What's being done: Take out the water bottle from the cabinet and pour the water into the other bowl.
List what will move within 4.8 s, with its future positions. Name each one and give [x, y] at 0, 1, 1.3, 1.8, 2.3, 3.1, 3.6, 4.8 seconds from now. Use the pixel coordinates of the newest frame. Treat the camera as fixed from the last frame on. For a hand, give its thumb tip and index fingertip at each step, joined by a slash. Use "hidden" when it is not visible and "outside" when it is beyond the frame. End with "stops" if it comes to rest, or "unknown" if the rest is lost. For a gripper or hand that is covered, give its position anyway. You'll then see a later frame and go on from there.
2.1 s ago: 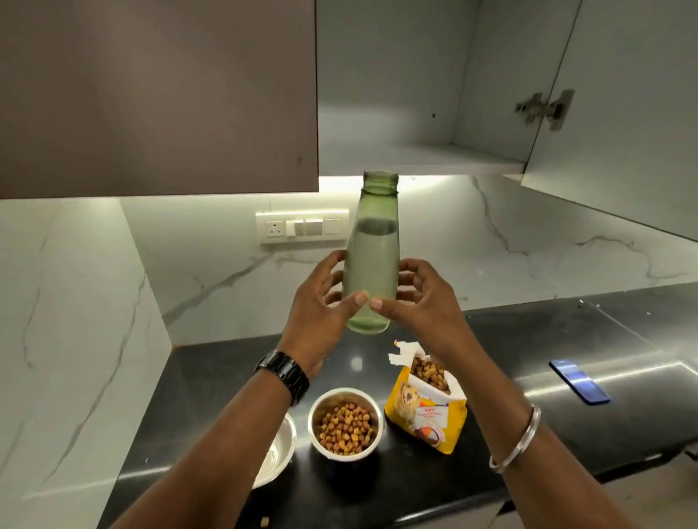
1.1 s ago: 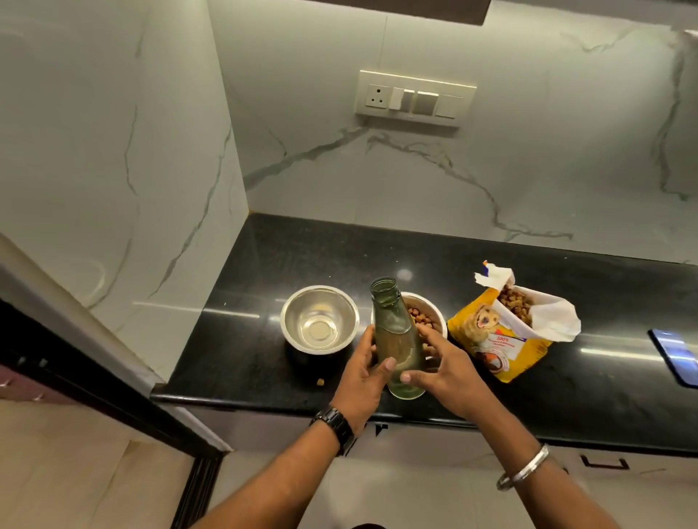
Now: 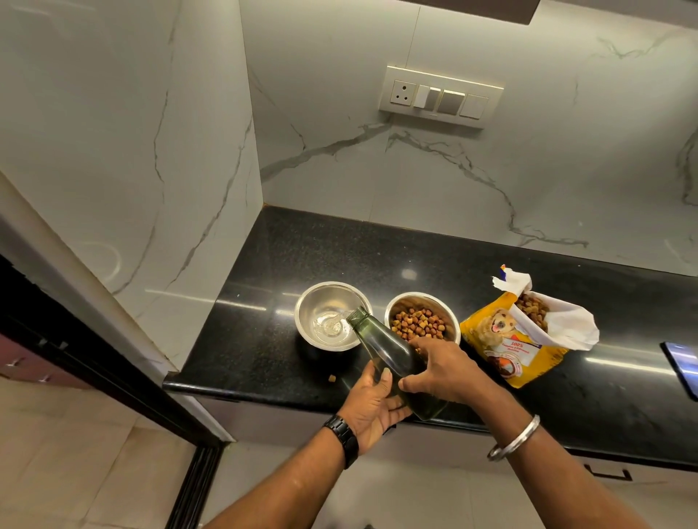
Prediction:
green water bottle: [394, 359] [399, 368] [400, 368] [400, 368] [396, 361] [426, 338] [503, 357] [511, 377]
left hand: [394, 374]/[393, 356] [393, 379]/[395, 367] [393, 379]/[395, 368] [394, 376]/[399, 365] [393, 374]/[387, 351] [421, 361]/[411, 332] [498, 380]/[492, 343] [473, 386]/[469, 362]
right hand: [398, 386]/[403, 353] [402, 387]/[406, 360] [401, 387]/[406, 364] [403, 386]/[407, 362] [400, 387]/[406, 347] [416, 373]/[435, 330] [490, 388]/[516, 353] [498, 405]/[526, 400]

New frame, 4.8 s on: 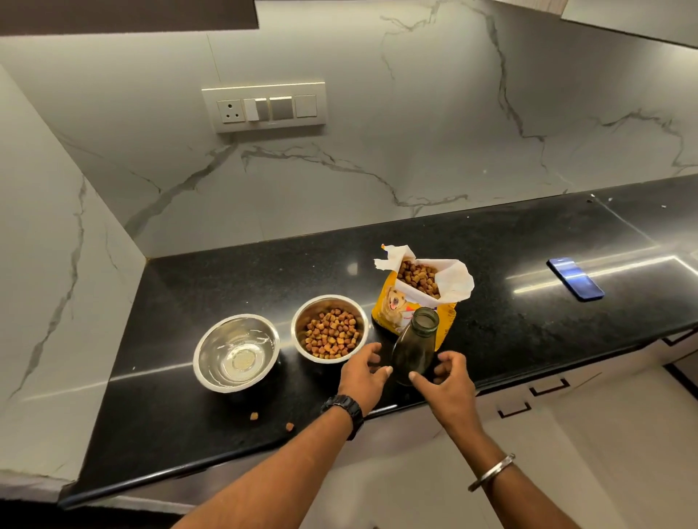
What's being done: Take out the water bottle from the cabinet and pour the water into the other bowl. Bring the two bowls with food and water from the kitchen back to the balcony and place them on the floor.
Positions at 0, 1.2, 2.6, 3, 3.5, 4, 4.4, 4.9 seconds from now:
steel water bowl: [237, 353] [237, 353] [237, 352] [237, 352] [235, 353] [219, 335] [199, 331] [165, 339]
steel bowl of kibble: [330, 328] [330, 328] [330, 329] [330, 330] [328, 314] [322, 310] [313, 306] [299, 304]
left hand: [385, 369]/[378, 346] [223, 360]/[221, 357] [218, 377]/[214, 374] [222, 382]/[217, 371] [217, 387]/[213, 371] [193, 370]/[193, 356] [170, 369]/[170, 354] [134, 391]/[129, 376]
right hand: [410, 378]/[433, 362] [352, 342]/[362, 338] [346, 351]/[347, 350] [347, 351]/[347, 348] [348, 335]/[347, 332] [344, 326]/[342, 328] [337, 323]/[337, 325] [332, 319]/[329, 322]

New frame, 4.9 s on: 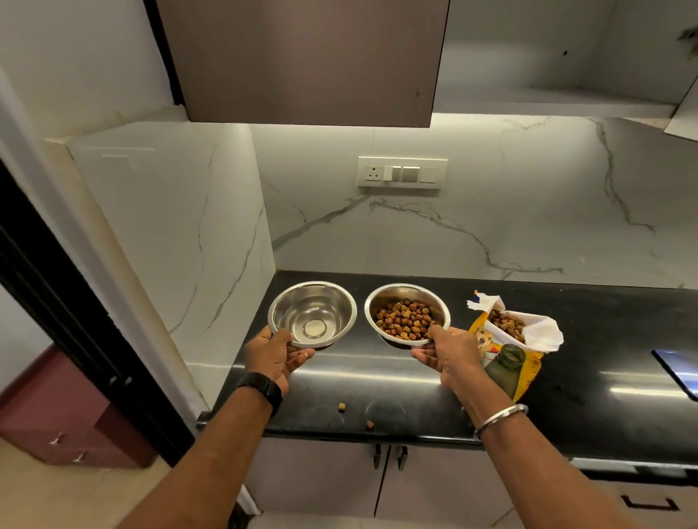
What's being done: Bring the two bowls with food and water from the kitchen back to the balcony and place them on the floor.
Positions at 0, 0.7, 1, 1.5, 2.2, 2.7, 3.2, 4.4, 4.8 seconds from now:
steel water bowl: [313, 314] [180, 396] [19, 491] outside outside outside outside outside outside
steel bowl of kibble: [407, 315] [323, 332] [232, 366] [50, 464] outside outside outside outside outside
left hand: [292, 340]/[292, 329] [147, 447]/[141, 433] outside outside outside outside outside outside outside
right hand: [433, 331]/[430, 333] [352, 348]/[346, 352] [272, 378]/[264, 383] [99, 470]/[88, 486] outside outside outside outside outside

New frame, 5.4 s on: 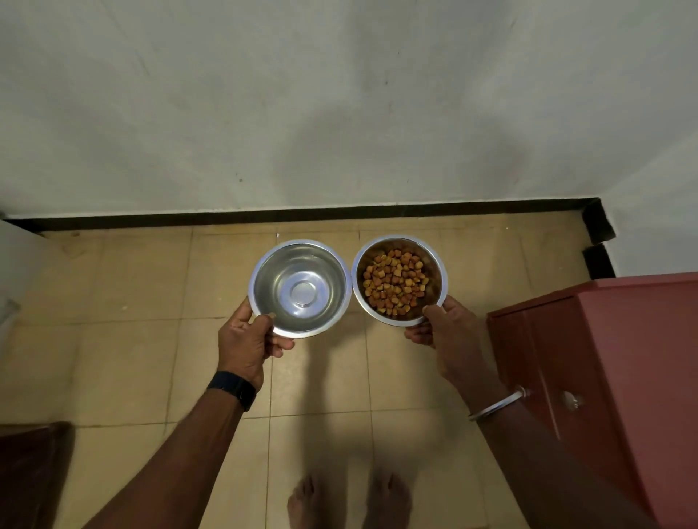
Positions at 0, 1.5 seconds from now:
steel water bowl: [300, 288] [321, 311]
steel bowl of kibble: [399, 280] [380, 310]
left hand: [272, 322]/[272, 297] [309, 330]/[308, 318]
right hand: [428, 314]/[418, 306] [395, 328]/[393, 320]

